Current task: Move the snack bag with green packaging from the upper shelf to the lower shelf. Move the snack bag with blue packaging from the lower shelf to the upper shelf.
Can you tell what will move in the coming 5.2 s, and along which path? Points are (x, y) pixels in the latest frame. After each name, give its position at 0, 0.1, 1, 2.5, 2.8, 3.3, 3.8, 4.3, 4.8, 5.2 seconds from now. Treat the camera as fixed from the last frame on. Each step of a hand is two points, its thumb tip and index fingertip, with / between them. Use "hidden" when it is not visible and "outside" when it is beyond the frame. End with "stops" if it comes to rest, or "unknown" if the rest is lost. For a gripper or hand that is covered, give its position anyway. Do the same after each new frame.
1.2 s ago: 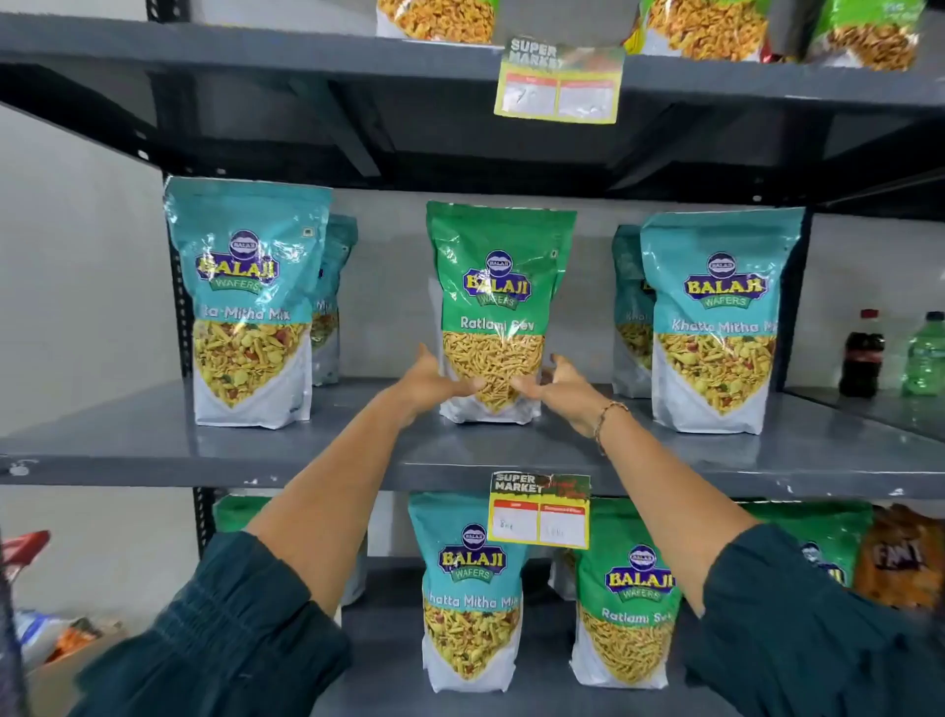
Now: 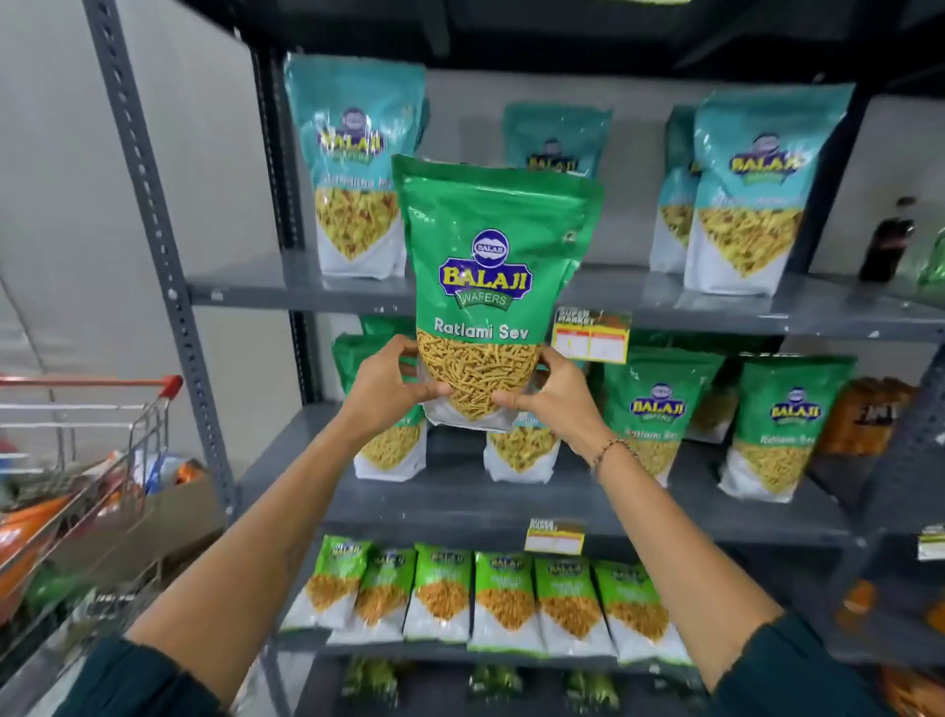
green Balaji Ratlami Sev bag: (489, 296) (483, 340) (445, 415) stops
blue Balaji Khatta Mitha Mix bag: (523, 441) (523, 441) (523, 441) (538, 416) (562, 436) (594, 410) (581, 207) (555, 172) (559, 188) (561, 188)
left hand: (453, 392)/(426, 357) (447, 427)/(421, 392) (428, 476)/(402, 455) (523, 466)/(511, 439) (541, 485)/(530, 455) (565, 483)/(543, 423) (548, 312)/(518, 279) (531, 248)/(504, 224) (541, 248)/(514, 233) (539, 250)/(514, 232)
right hand: (488, 397)/(511, 357) (479, 436)/(504, 392) (452, 479)/(468, 448) (542, 469)/(568, 455) (566, 492)/(595, 478) (598, 490)/(632, 459) (590, 307)/(606, 272) (559, 246)/(573, 222) (567, 250)/(576, 231) (567, 249)/(576, 231)

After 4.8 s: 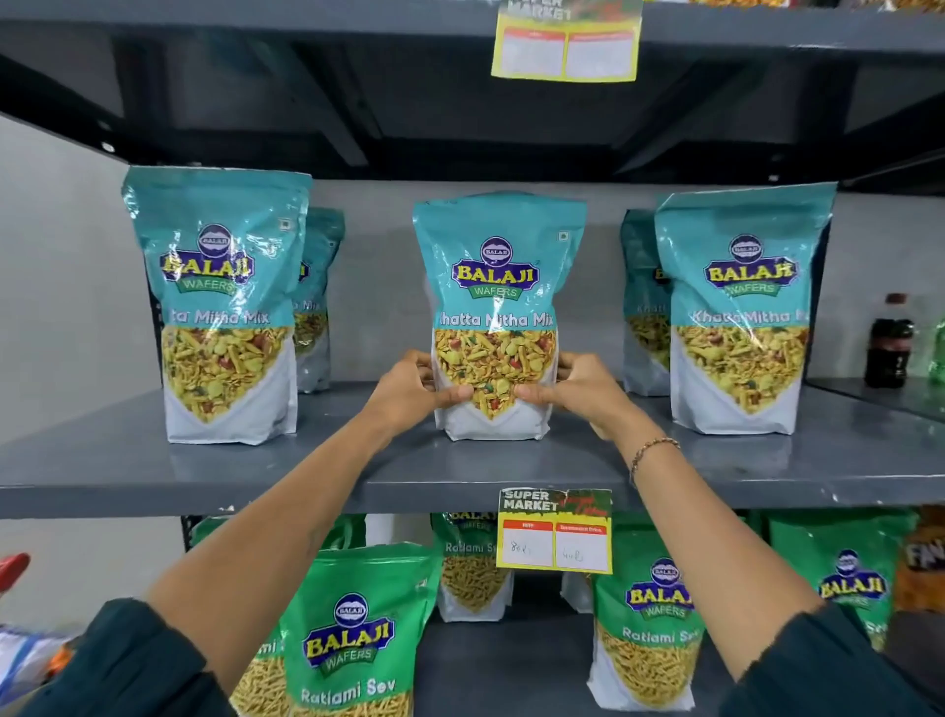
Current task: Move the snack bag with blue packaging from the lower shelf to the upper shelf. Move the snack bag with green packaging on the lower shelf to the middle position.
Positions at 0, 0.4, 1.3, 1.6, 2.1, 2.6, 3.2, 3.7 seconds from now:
green Balaji Ratlami Sev bag: (351, 655) (351, 655) (351, 655) (351, 655) (351, 655) (351, 655) (441, 612) (481, 597)
left hand: (476, 393)/(443, 369) (475, 394)/(444, 367) (475, 389)/(462, 376) (465, 380)/(436, 370) (380, 553)/(388, 561) outside outside/(381, 686) (467, 704)/(429, 666)
right hand: (512, 394)/(523, 367) (511, 392)/(523, 365) (516, 394)/(522, 371) (536, 374)/(550, 365) (431, 583)/(423, 588) outside/(436, 707) outside/(469, 683) (498, 707)/(508, 658)

